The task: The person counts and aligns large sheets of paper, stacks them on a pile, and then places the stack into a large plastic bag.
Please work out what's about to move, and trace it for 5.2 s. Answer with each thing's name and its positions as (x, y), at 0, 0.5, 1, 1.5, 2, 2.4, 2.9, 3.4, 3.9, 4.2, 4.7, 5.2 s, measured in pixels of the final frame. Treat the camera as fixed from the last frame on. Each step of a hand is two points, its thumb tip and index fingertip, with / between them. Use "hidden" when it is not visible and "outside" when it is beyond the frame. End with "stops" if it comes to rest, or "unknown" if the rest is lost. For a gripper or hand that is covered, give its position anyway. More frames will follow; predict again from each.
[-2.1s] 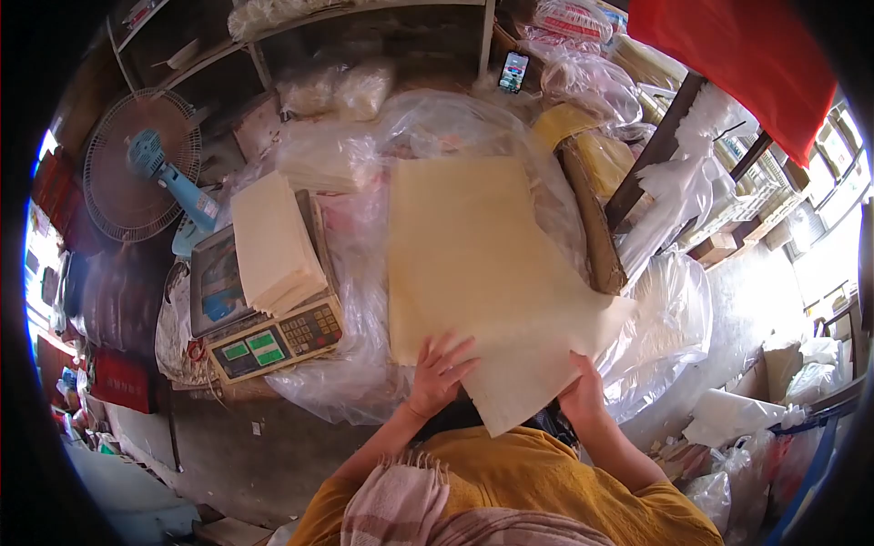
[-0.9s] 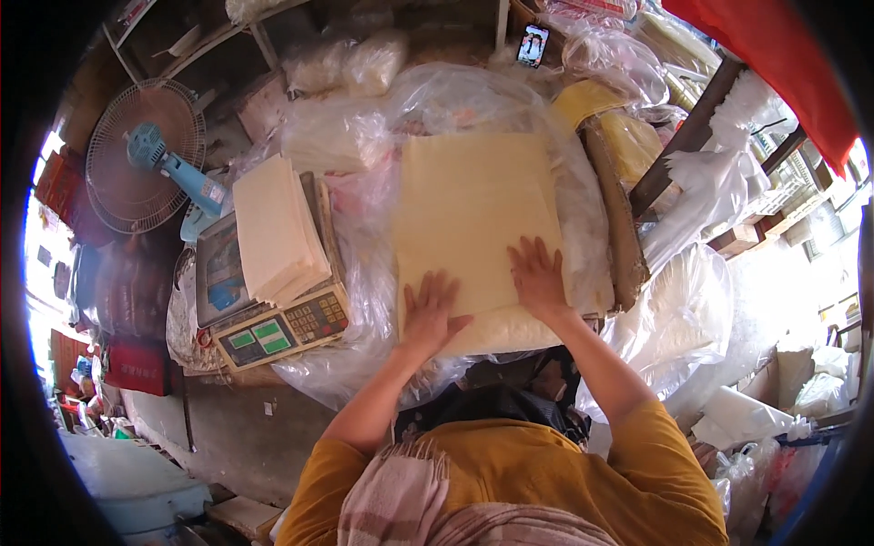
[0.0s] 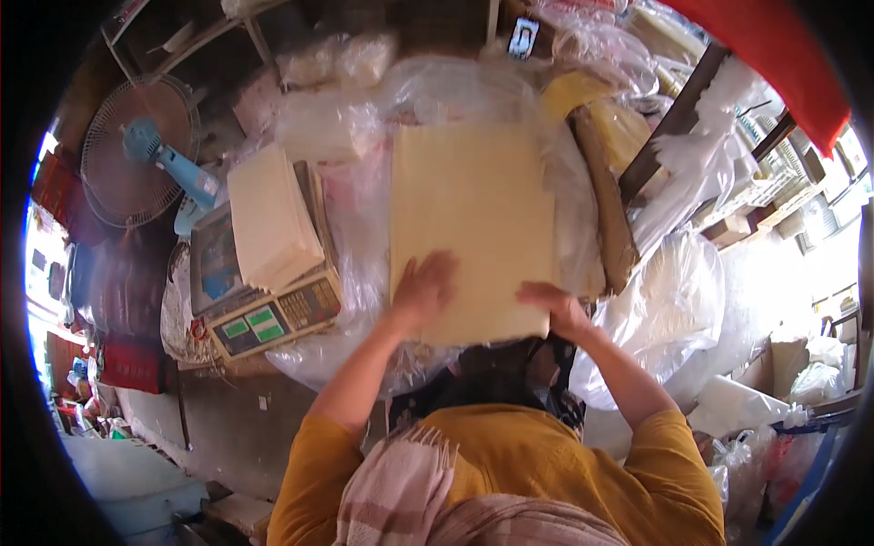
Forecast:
pale yellow sheet: (478, 289) (477, 262) (478, 263) (478, 244) (483, 249) (463, 291) (257, 209) stops
pale yellow sheet: hidden hidden hidden hidden hidden hidden hidden (468, 240) (466, 242) (463, 224) (533, 69) (495, 210)
left hand: (452, 289)/(453, 262) (434, 278)/(422, 251) (453, 292)/(448, 260) (424, 241)/(410, 233) (453, 253)/(426, 228) (458, 311)/(437, 290) (249, 228)/(243, 200) (415, 337)/(427, 332) (432, 306)/(436, 305) (437, 337)/(440, 350) (457, 329)/(457, 300) (440, 293)/(422, 258)
right hand: (537, 310)/(526, 300) (532, 268)/(533, 253) (522, 281)/(519, 235) (530, 239)/(538, 242) (539, 250)/(546, 251) (497, 341)/(485, 340) (487, 317)/(482, 292) (481, 306)/(479, 294) (463, 303)/(464, 285) (486, 229)/(496, 225) (618, 60)/(606, 51) (575, 284)/(571, 276)

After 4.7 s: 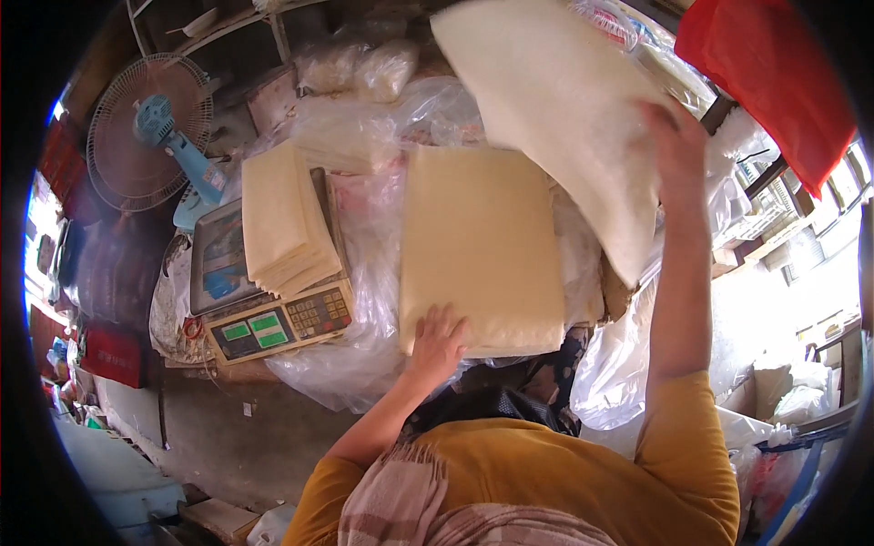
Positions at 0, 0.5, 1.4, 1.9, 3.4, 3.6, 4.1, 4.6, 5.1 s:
pale yellow sheet: (567, 109) (511, 236) (491, 297) (476, 260) (483, 290) (486, 281) (490, 301) (491, 276) (502, 300)
left hand: (462, 348)/(464, 319) (451, 311)/(439, 276) (415, 329)/(418, 323) (407, 277)/(401, 277) (432, 309)/(425, 284) (455, 306)/(443, 274) (430, 311)/(432, 290) (458, 278)/(450, 253) (477, 316)/(469, 294)
right hand: (642, 110)/(632, 99) (578, 309)/(574, 301) (581, 347)/(591, 309) (549, 259)/(552, 254) (530, 304)/(525, 294) (524, 287)/(532, 274) (543, 319)/(538, 299) (524, 274)/(537, 251) (521, 304)/(533, 286)

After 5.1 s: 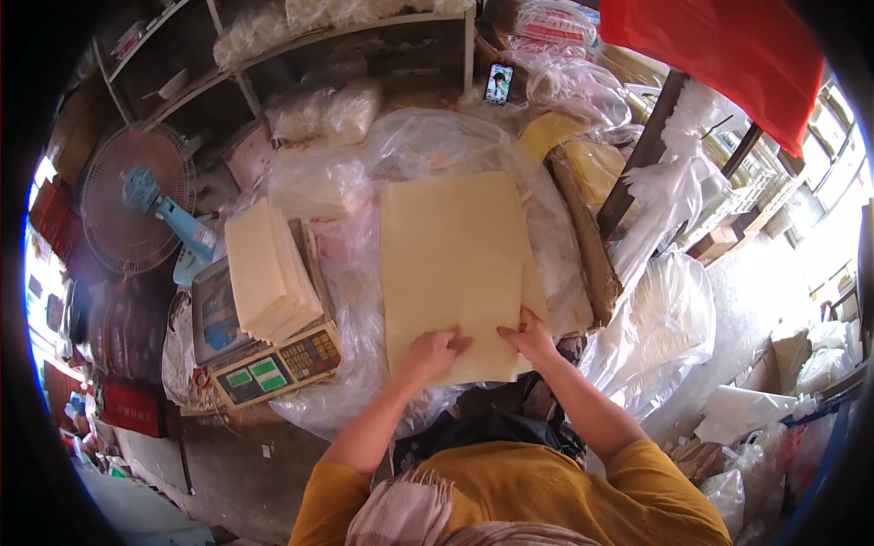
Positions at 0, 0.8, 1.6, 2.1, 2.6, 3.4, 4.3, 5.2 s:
stack of large pale yellow sheets: (452, 248) (452, 248) (534, 135) (460, 275) (453, 249) stops
pale yellow sheet: (481, 325) (254, 263) stops
pale yellow sheet: hidden hidden hidden hidden (455, 291) (453, 206) (463, 290) (470, 278)
left hand: (460, 344)/(451, 323) (296, 323)/(284, 298) (439, 368)/(439, 343) (412, 360)/(413, 348) (421, 365)/(415, 346) (465, 357)/(449, 322) (394, 317)/(385, 309) (410, 324)/(403, 303)
right hand: (507, 324)/(517, 305) (493, 368)/(468, 338) (605, 133)/(607, 128) (488, 359)/(481, 351) (432, 360)/(425, 349) (511, 258)/(497, 235) (537, 295)/(536, 287) (463, 320)/(448, 295)

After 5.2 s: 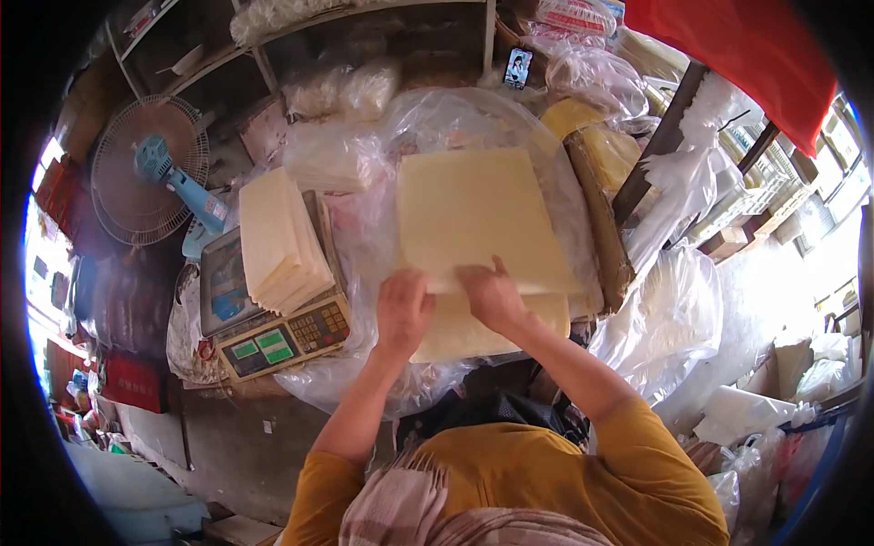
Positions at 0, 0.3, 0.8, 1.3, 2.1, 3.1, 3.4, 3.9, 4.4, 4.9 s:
pale yellow sheet: (485, 254) (469, 316) (475, 296) (478, 285) (492, 303) (274, 224) stops
left hand: (422, 298)/(416, 276) (424, 331)/(415, 304) (456, 326)/(440, 290) (433, 290)/(419, 272) (472, 328)/(463, 312) (273, 252)/(262, 227) (352, 314)/(360, 307) (435, 365)/(444, 366) (445, 367)/(453, 367) (470, 340)/(467, 310)
right hand: (476, 296)/(462, 270) (531, 337)/(509, 320) (508, 292)/(525, 251) (530, 287)/(534, 288) (503, 316)/(508, 295) (466, 343)/(461, 328) (468, 338)/(467, 329) (464, 348)/(463, 342) (464, 345)/(462, 341) (495, 293)/(485, 273)

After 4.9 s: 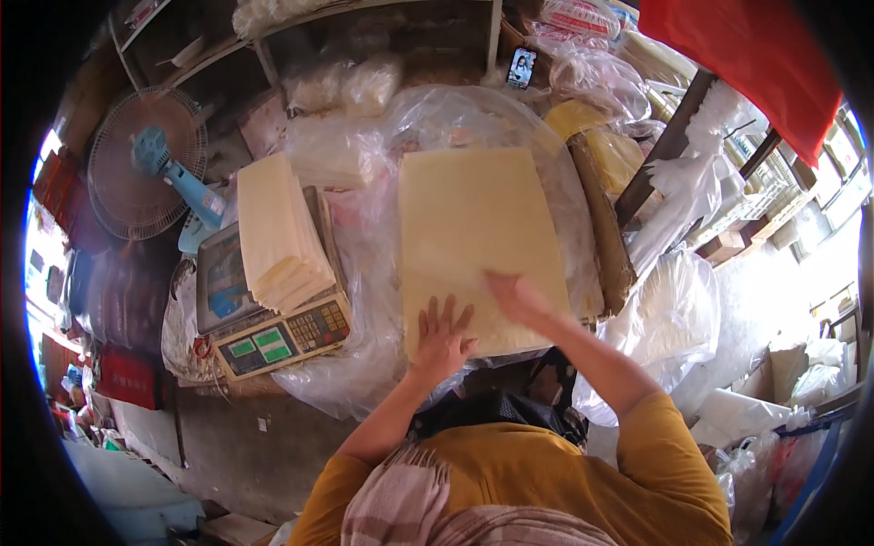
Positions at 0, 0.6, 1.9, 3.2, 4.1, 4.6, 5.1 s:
pale yellow sheet: (481, 266) (494, 257) (475, 269) (481, 290) (479, 279) (443, 288) (262, 196)
left hand: (470, 340)/(467, 310) (457, 343)/(449, 314) (460, 335)/(450, 305) (452, 315)/(436, 277) (451, 283)/(431, 258) (445, 316)/(416, 297) (250, 227)/(245, 198)
right hand: (496, 293)/(487, 273) (510, 345)/(495, 330) (490, 278)/(489, 250) (516, 293)/(527, 291) (518, 274)/(532, 267) (476, 321)/(478, 302) (512, 326)/(508, 308)

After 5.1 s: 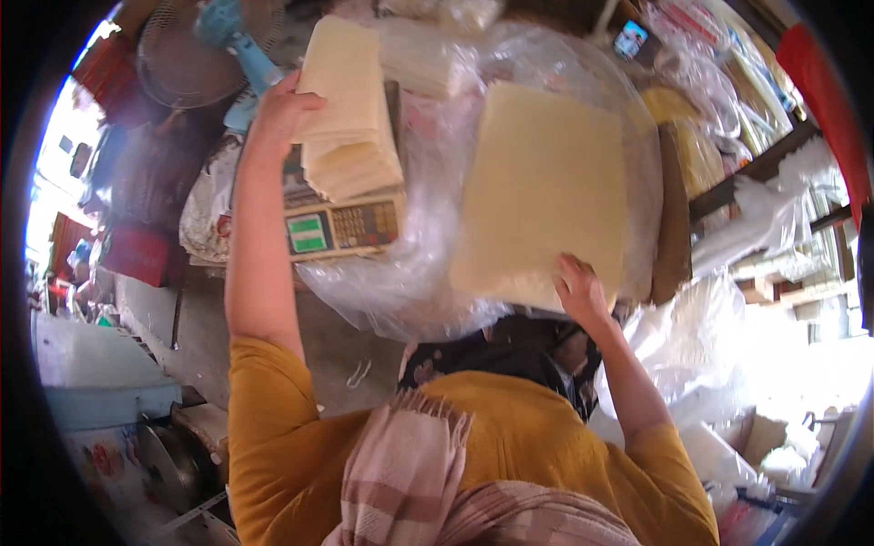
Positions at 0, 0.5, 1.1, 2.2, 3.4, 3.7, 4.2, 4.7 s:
pale yellow sheet: (339, 79) (352, 96) (341, 100) stops
pale yellow sheet: hidden hidden (536, 205) (545, 222) (517, 219) (531, 239) (529, 241) (539, 230)
left hand: (323, 102)/(323, 73) (345, 139)/(347, 101) (490, 291)/(506, 268) (486, 224)/(481, 195) (470, 239)/(448, 202) (478, 244)/(471, 225) (479, 246)/(486, 222) (504, 224)/(502, 199)
right hand: (561, 283)/(562, 264) (513, 293)/(516, 284) (523, 276)/(516, 256) (596, 202)/(601, 199) (563, 278)/(560, 256) (574, 270)/(575, 259) (573, 275)/(580, 235) (578, 231)/(596, 210)

